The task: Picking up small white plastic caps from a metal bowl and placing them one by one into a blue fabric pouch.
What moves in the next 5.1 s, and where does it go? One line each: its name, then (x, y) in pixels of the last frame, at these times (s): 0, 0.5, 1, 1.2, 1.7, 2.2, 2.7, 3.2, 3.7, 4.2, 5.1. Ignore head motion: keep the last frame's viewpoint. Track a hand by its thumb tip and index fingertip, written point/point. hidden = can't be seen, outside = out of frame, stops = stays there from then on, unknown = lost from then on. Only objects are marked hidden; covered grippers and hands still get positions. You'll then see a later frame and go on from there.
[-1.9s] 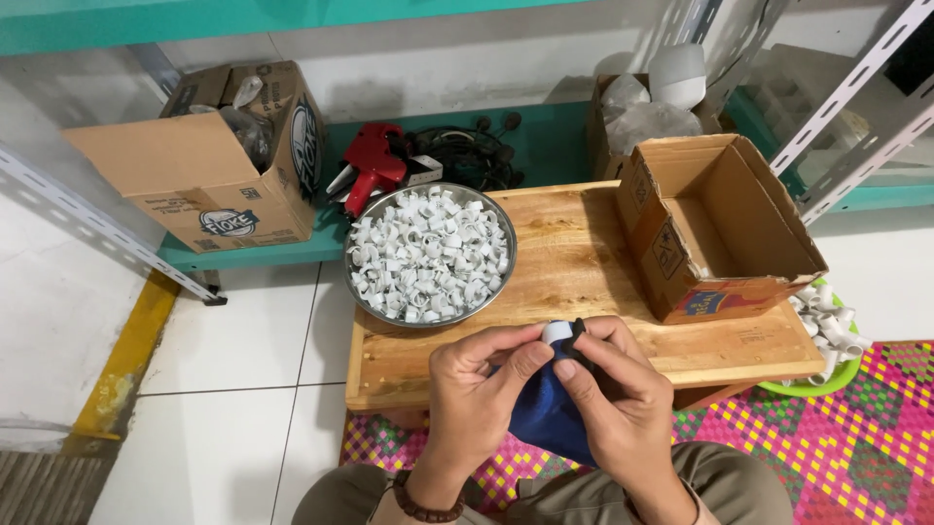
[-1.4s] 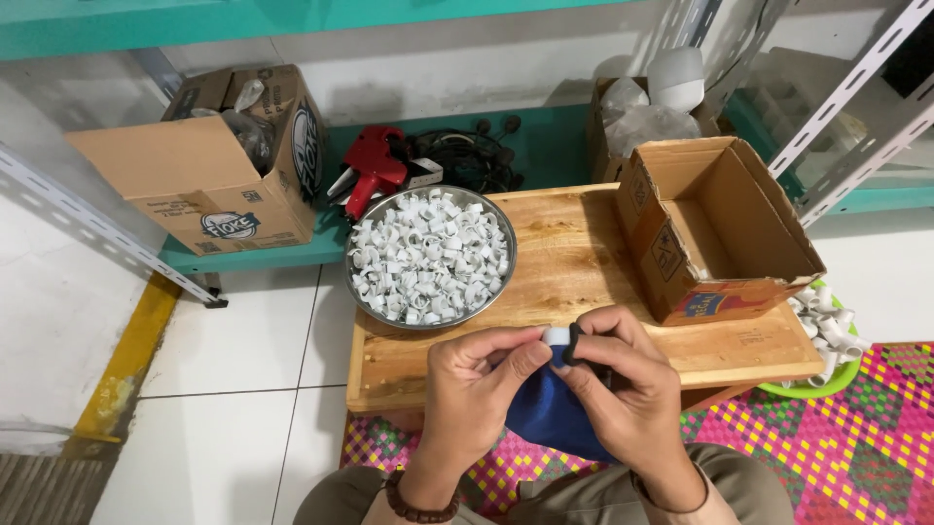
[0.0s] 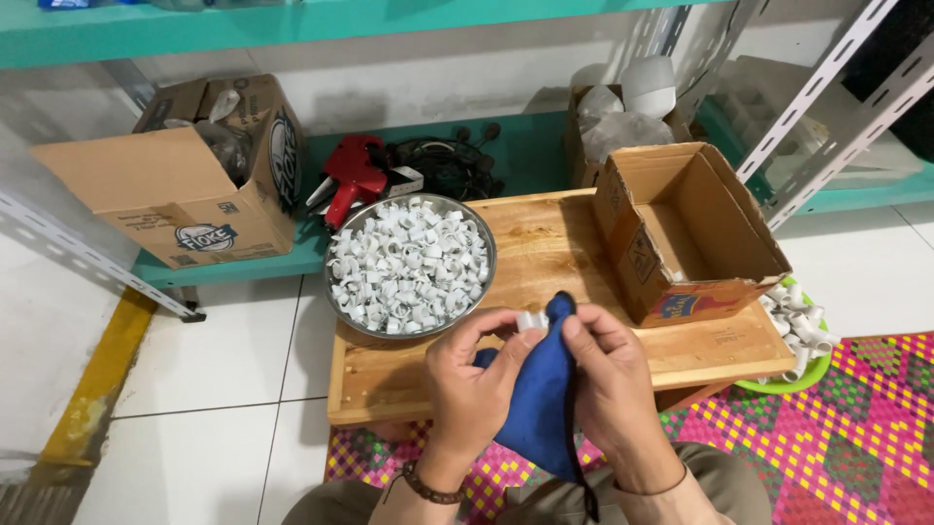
blue cloth pouch with black trim: (541, 397) (625, 367) (649, 361) (648, 360) (645, 372) (567, 371) (538, 379) (526, 376) (516, 388) (514, 397) (522, 398)
small white plastic clip: (531, 321) (665, 251) (679, 250) (679, 251) hidden hidden hidden hidden hidden hidden hidden
small white plastic clip: hidden hidden hidden hidden hidden hidden hidden (466, 294) (496, 303) (503, 315) (505, 334)
left hand: (536, 338)/(521, 317) (678, 263)/(657, 253) (679, 262)/(661, 244) (669, 263)/(663, 245) (679, 268)/(676, 257) (471, 286)/(466, 275) (439, 287)/(436, 285) (459, 293)/(460, 286) (487, 314)/(479, 302) (493, 334)/(499, 318) (501, 355)/(494, 330)
right hand: (570, 328)/(561, 321) (681, 273)/(694, 264) (695, 269)/(711, 259) (697, 270)/(712, 263) (695, 274)/(707, 265) (556, 293)/(562, 285) (513, 306)/(516, 298) (509, 296)/(508, 286) (499, 326)/(503, 309) (507, 349)/(515, 331) (526, 355)/(530, 330)

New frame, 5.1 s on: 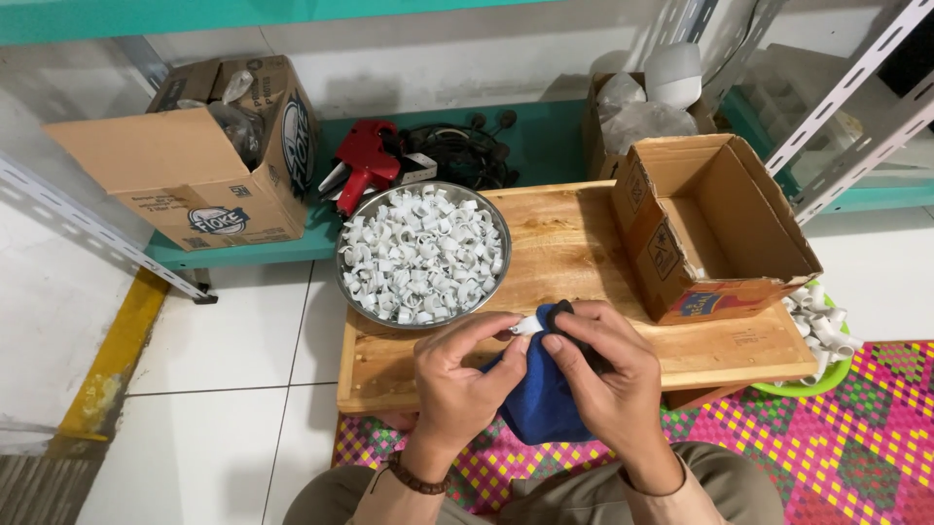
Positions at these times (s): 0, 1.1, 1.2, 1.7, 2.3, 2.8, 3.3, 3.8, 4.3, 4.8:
small white plastic clip: (527, 325) (523, 329) (522, 331) (520, 328) (528, 330) (537, 329) (537, 332) (538, 342) (534, 337) (542, 342)
left hand: (521, 346)/(516, 321) (518, 343)/(511, 323) (521, 347)/(516, 324) (516, 346)/(503, 321) (517, 348)/(512, 325) (518, 335)/(524, 322) (538, 358)/(533, 332) (539, 364)/(533, 335) (530, 358)/(526, 329) (535, 359)/(534, 330)
right hand: (547, 347)/(552, 322) (541, 350)/(546, 327) (544, 353)/(545, 328) (538, 358)/(546, 331) (546, 359)/(552, 333) (547, 362)/(556, 342) (548, 372)/(554, 353) (557, 371)/(559, 353) (551, 372)/(552, 354) (568, 360)/(571, 341)

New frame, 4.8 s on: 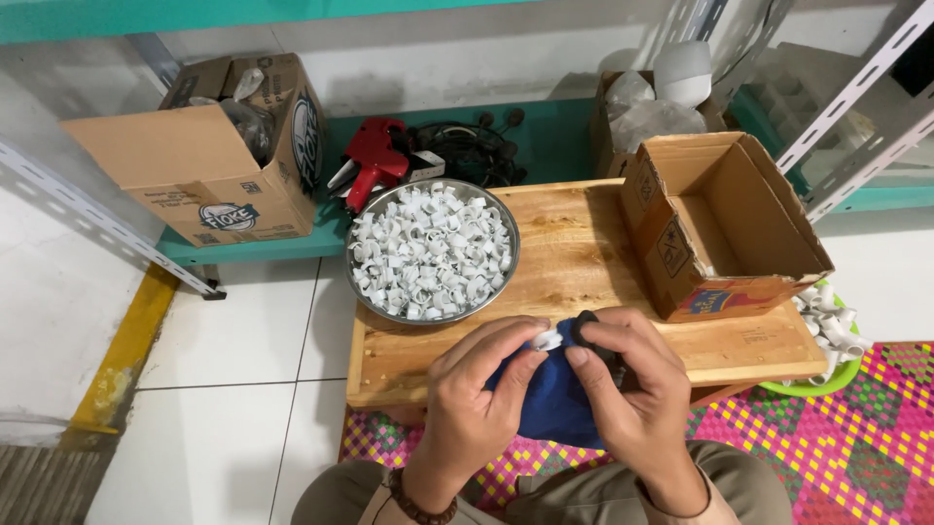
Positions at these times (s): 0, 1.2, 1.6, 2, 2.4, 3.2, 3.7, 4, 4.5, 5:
blue cloth pouch with black trim: (555, 397) (551, 400) (550, 401) (545, 403) (546, 404) (548, 405) (545, 407) (547, 415) (542, 410) (537, 402)
small white plastic clip: (547, 340) (539, 347) (536, 346) (539, 344) (539, 343) (538, 346) (536, 340) (540, 339) (534, 334) (531, 329)
right hand: (573, 359)/(577, 339) (563, 368)/(564, 345) (560, 367)/(564, 344) (549, 362)/(564, 335) (559, 362)/(564, 342) (559, 363)/(574, 344) (560, 401)/(566, 337) (553, 374)/(563, 340) (557, 373)/(551, 344) (555, 368)/(549, 345)

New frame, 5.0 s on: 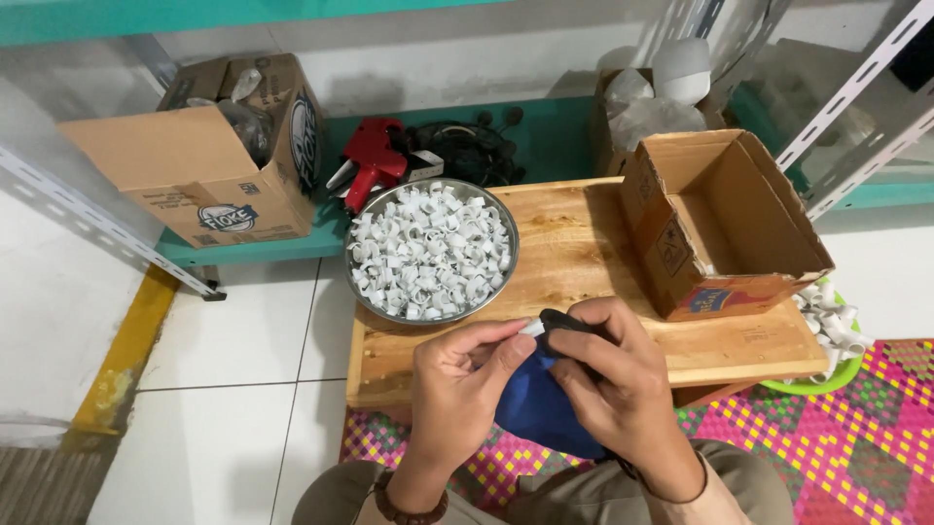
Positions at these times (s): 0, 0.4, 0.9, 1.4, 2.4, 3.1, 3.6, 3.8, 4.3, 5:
blue cloth pouch with black trim: (539, 401) (535, 405) (540, 407) (541, 405) (548, 394) (599, 382) (679, 356) (679, 352) (650, 353) (592, 377)
small white plastic clip: (533, 328) (532, 328) (532, 331) (530, 333) (533, 340) (615, 289) (712, 245) hidden hidden hidden
left hand: (528, 348)/(529, 327) (526, 348)/(527, 324) (528, 352)/(530, 329) (526, 350)/(528, 331) (534, 359)/(530, 333) (615, 306)/(606, 287) (727, 247)/(694, 241) (720, 252)/(700, 235) (639, 279)/(640, 270) (466, 270)/(468, 267)
right hand: (557, 366)/(550, 344) (552, 366)/(544, 335) (556, 371)/(546, 345) (556, 376)/(552, 357) (558, 364)/(555, 337) (637, 335)/(638, 320) (734, 274)/(752, 263) (734, 266)/(752, 255) (712, 280)/(724, 267) (616, 306)/(619, 299)

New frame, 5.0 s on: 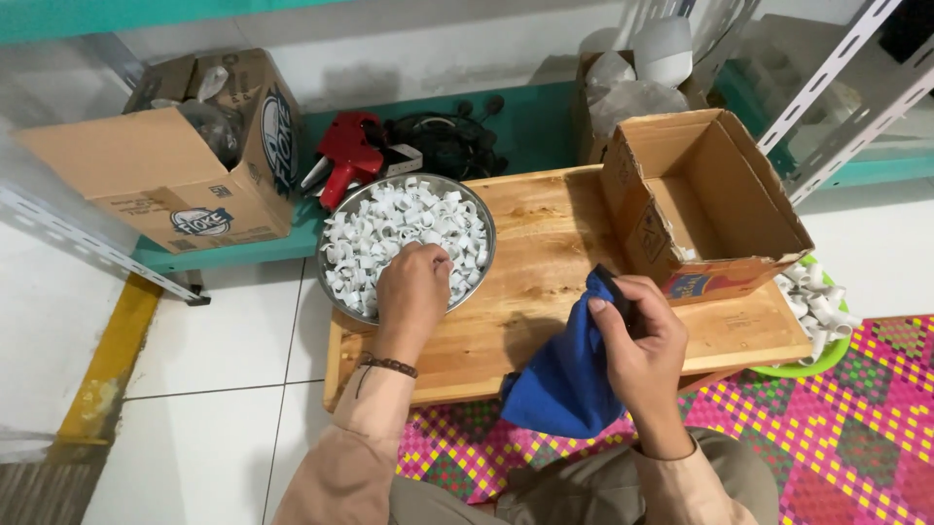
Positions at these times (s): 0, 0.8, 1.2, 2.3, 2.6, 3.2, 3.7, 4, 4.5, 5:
blue cloth pouch with black trim: (569, 372) (519, 388) (524, 396) (523, 412) stops
small white plastic clip: hidden (507, 321) (510, 344) (511, 371) (509, 370) (507, 366) (507, 368) (510, 364) (524, 340) (512, 344)
left hand: (446, 267)/(448, 264) (504, 336)/(501, 311) (511, 359)/(515, 338) (512, 390)/(509, 369) (509, 386)/(509, 366) (503, 381)/(504, 362) (506, 382)/(507, 361) (505, 377)/(503, 359) (511, 363)/(520, 332) (513, 376)/(516, 334)
right hand: (592, 299)/(595, 292) (527, 339)/(526, 318) (541, 361)/(540, 335) (538, 385)/(541, 366) (537, 384)/(538, 362) (541, 382)/(536, 361) (532, 378)/(530, 363) (536, 382)/(534, 368) (540, 368)/(550, 346) (544, 392)/(542, 365)

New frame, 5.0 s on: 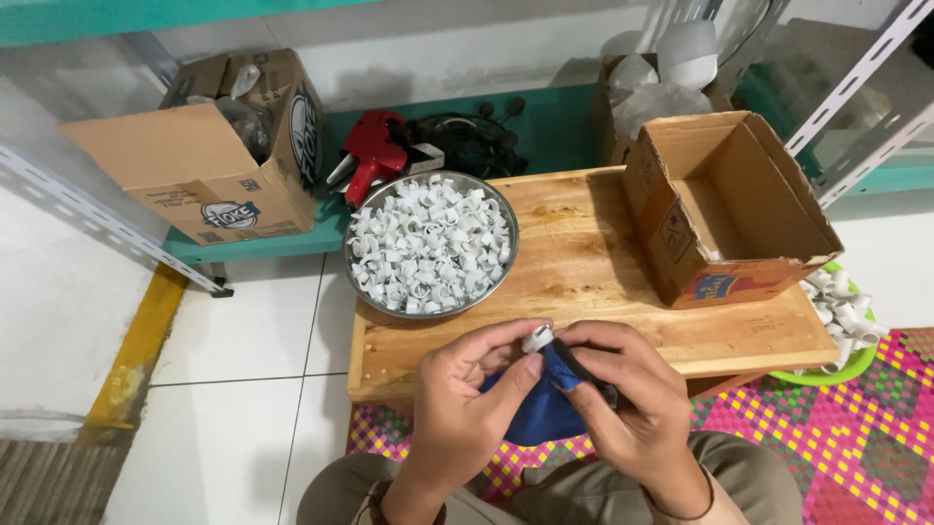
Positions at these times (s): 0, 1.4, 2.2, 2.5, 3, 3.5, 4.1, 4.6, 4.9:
left hand: (538, 371)/(541, 329) (529, 365)/(536, 338) (535, 375)/(541, 347) (519, 358)/(523, 335) (517, 358)/(524, 333) (509, 356)/(514, 333) (526, 364)/(535, 334) (529, 365)/(533, 342) (535, 367)/(539, 344)
right hand: (567, 387)/(566, 361) (566, 385)/(557, 359) (568, 387)/(558, 353) (562, 388)/(554, 354) (559, 392)/(551, 361) (561, 391)/(548, 360) (561, 394)/(551, 361) (552, 391)/(546, 352) (551, 389)/(550, 362)

